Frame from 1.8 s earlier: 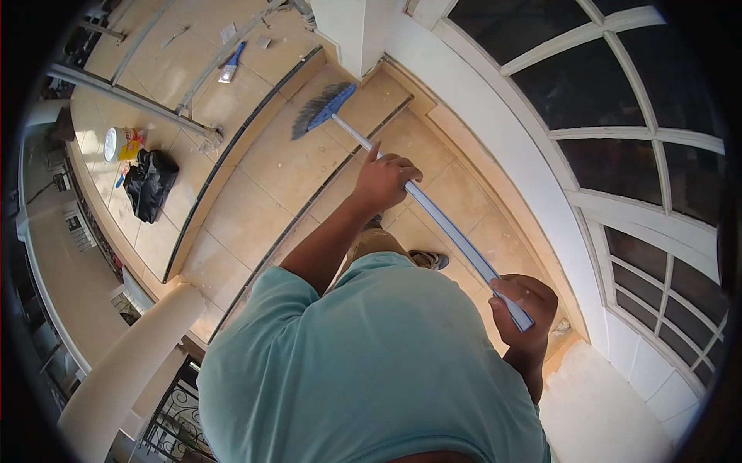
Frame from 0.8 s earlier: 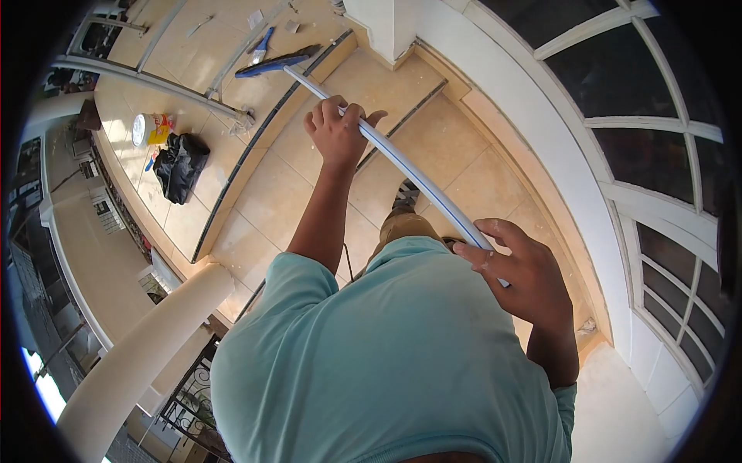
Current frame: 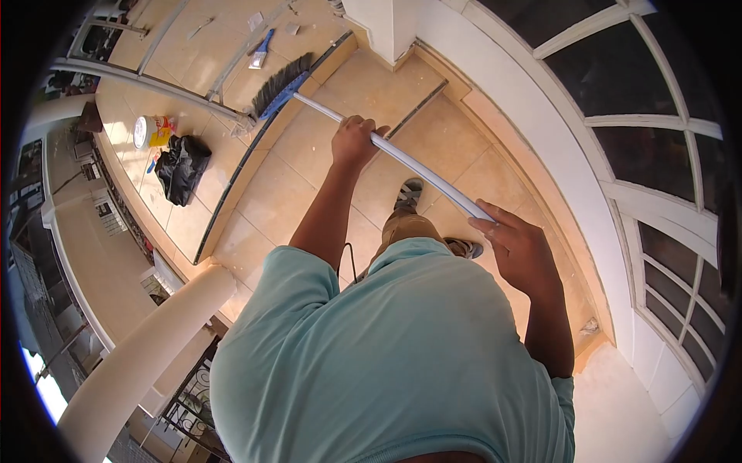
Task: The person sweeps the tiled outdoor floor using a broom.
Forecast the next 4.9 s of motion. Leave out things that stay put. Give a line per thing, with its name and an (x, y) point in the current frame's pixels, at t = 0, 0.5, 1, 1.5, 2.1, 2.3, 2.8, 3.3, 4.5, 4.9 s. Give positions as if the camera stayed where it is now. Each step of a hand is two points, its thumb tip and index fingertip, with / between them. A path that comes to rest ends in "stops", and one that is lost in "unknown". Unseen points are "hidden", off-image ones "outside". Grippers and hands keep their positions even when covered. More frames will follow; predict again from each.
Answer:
broom with blue head and grey bristles: (383, 144) (368, 143) (345, 182) (330, 204) (298, 189) (333, 196) (342, 197) (390, 243) (444, 190) (440, 169)
left hand: (387, 130)/(371, 135) (382, 130)/(365, 136) (357, 161)/(343, 169) (342, 180)/(330, 188) (310, 172)/(296, 181) (346, 180)/(334, 187) (352, 181)/(339, 188) (387, 226)/(385, 219) (428, 186)/(436, 184) (426, 169)/(431, 170)
right hand: (493, 234)/(474, 222) (497, 238)/(481, 225) (502, 261)/(485, 254) (488, 286)/(472, 284) (398, 240)/(381, 226) (463, 268)/(448, 258) (468, 273)/(457, 261) (505, 290)/(510, 276) (525, 274)/(526, 259) (506, 249)/(511, 235)

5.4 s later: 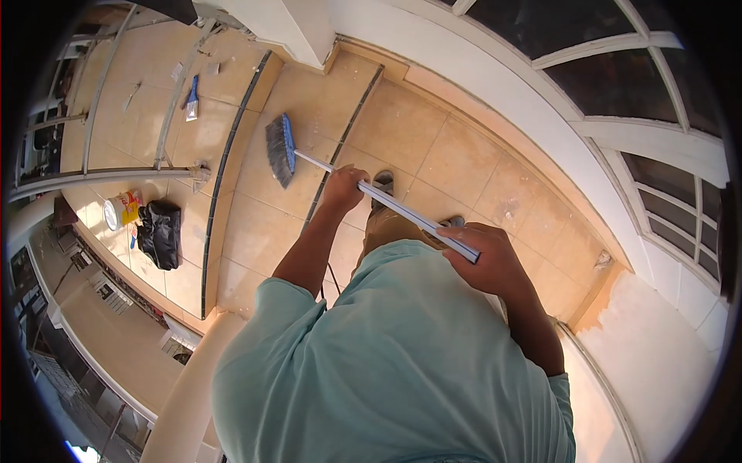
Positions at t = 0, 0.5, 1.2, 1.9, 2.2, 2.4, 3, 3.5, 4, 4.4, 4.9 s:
broom with blue head and grey bristles: (368, 189) (421, 182) (392, 162) (479, 210) (478, 215) (443, 194) (446, 195) (464, 195) (498, 208) (503, 223) (516, 244)
left hand: (368, 184)/(372, 181) (408, 175)/(415, 174) (377, 157)/(384, 158) (462, 203)/(465, 203) (458, 205)/(461, 207) (431, 191)/(434, 191) (431, 192)/(429, 192) (446, 194)/(448, 191) (483, 207)/(490, 202) (487, 218)/(495, 212) (500, 238)/(503, 233)
right hand: (459, 256)/(452, 231) (528, 268)/(527, 248) (479, 254)/(474, 231) (545, 313)/(551, 291) (544, 318)/(545, 302) (504, 278)/(506, 272) (485, 251)/(487, 247) (502, 260)/(506, 255) (527, 260)/(529, 256) (530, 286)/(535, 281) (536, 293)/(539, 289)

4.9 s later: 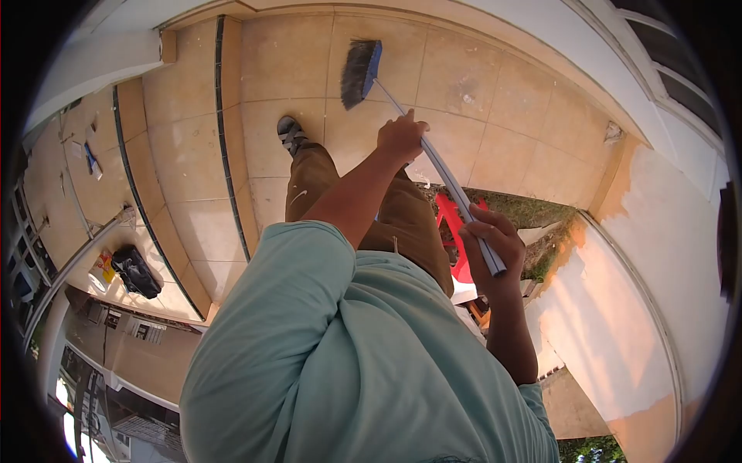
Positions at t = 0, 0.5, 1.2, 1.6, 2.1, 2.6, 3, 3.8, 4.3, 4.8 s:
broom with blue head and grey bristles: (427, 146) (355, 142) (544, 178) (467, 122) (521, 118) (612, 183) (594, 192) (628, 197) (635, 202) (621, 173)
left hand: (419, 140)/(424, 131) (353, 134)/(357, 127) (520, 168)/(524, 167) (455, 118)/(444, 101) (497, 107)/(485, 95) (591, 173)/(590, 165) (572, 178)/(572, 170) (610, 186)/(610, 181) (615, 189)/(615, 184) (599, 161)/(599, 159)
right hand: (463, 234)/(466, 227) (412, 241)/(416, 234) (562, 259)/(569, 255) (525, 209)/(533, 200) (571, 169)/(573, 163) (633, 222)/(635, 219) (618, 250)/(622, 246) (645, 233)/(647, 230) (654, 244)/(657, 241) (643, 205)/(644, 203)

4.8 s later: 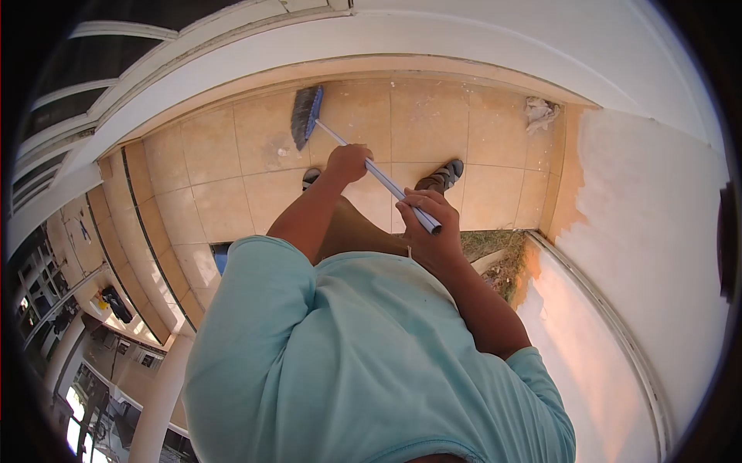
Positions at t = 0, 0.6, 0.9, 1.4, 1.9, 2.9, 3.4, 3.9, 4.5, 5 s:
broom with blue head and grey bristles: (372, 168) (562, 207) (488, 199) (576, 181) (617, 200) (284, 249) (278, 354) (219, 337) (159, 304) (98, 316)
left hand: (366, 164)/(370, 162) (538, 196)/(538, 195) (466, 188)/(468, 182) (547, 178)/(547, 175) (596, 193)/(596, 188) (300, 246)/(292, 240) (267, 338)/(262, 337) (213, 331)/(218, 330) (156, 303)/(159, 304) (119, 282)/(119, 286)
right hand: (404, 208)/(406, 202) (593, 261)/(597, 258) (539, 256)/(543, 249) (612, 221)/(612, 217) (634, 247)/(639, 244) (550, 181)/(543, 138) (236, 197)/(196, 192) (178, 253)/(164, 244) (90, 355)/(79, 344) (56, 334)/(65, 326)

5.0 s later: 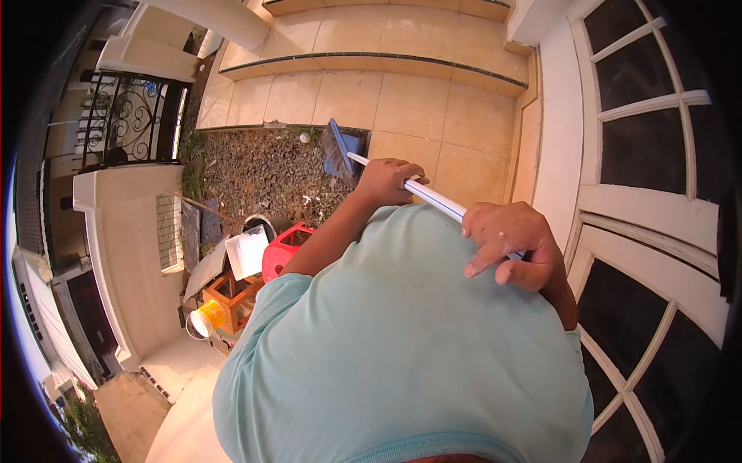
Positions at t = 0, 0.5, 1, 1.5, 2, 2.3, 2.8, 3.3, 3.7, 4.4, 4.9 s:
broom with blue head and grey bristles: (414, 188) (454, 80) (463, 106) (505, 108) (533, 59) (535, 92) (540, 71) (540, 59) (537, 81) (514, 86) (514, 89)
left hand: (424, 185)/(418, 177) (454, 113)/(456, 108) (462, 142)/(461, 131) (488, 122)/(500, 122) (520, 79)/(522, 78) (518, 117)/(516, 110) (526, 100)/(519, 90) (527, 89)/(523, 84) (519, 114)/(516, 111) (500, 104)/(500, 105) (503, 111)/(504, 112)
right hand: (502, 286)/(482, 272) (499, 113)/(493, 113) (457, 146)/(467, 141) (502, 152)/(515, 136) (536, 43)/(533, 46) (553, 94)/(550, 94) (549, 57)/(548, 62) (545, 46)/(548, 51) (538, 50)/(552, 58) (508, 52)/(509, 62) (512, 57)/(515, 67)

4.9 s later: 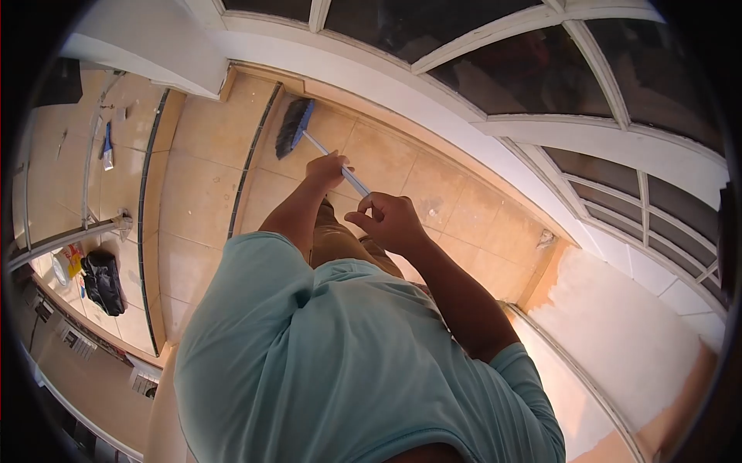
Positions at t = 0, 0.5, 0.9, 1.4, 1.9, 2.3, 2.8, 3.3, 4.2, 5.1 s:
broom with blue head and grey bristles: (348, 175) (434, 235) (452, 253) (376, 189) (455, 231) (503, 279) (503, 276) (523, 273) (538, 294) (538, 304)
left hand: (352, 171)/(346, 162) (431, 227)/(419, 220) (435, 233)/(423, 227) (373, 189)/(363, 180) (439, 230)/(436, 217) (483, 270)/(486, 264) (478, 266)/(482, 259) (505, 268)/(498, 258) (383, 253)/(371, 248) (445, 261)/(436, 255)
right hand: (351, 221)/(364, 219) (444, 284)/(452, 283) (477, 320)/(482, 314) (387, 251)/(391, 242) (468, 265)/(468, 263) (514, 303)/(515, 301) (521, 316)/(522, 309) (539, 306)/(540, 303) (543, 295)/(541, 293) (539, 306)/(536, 307)

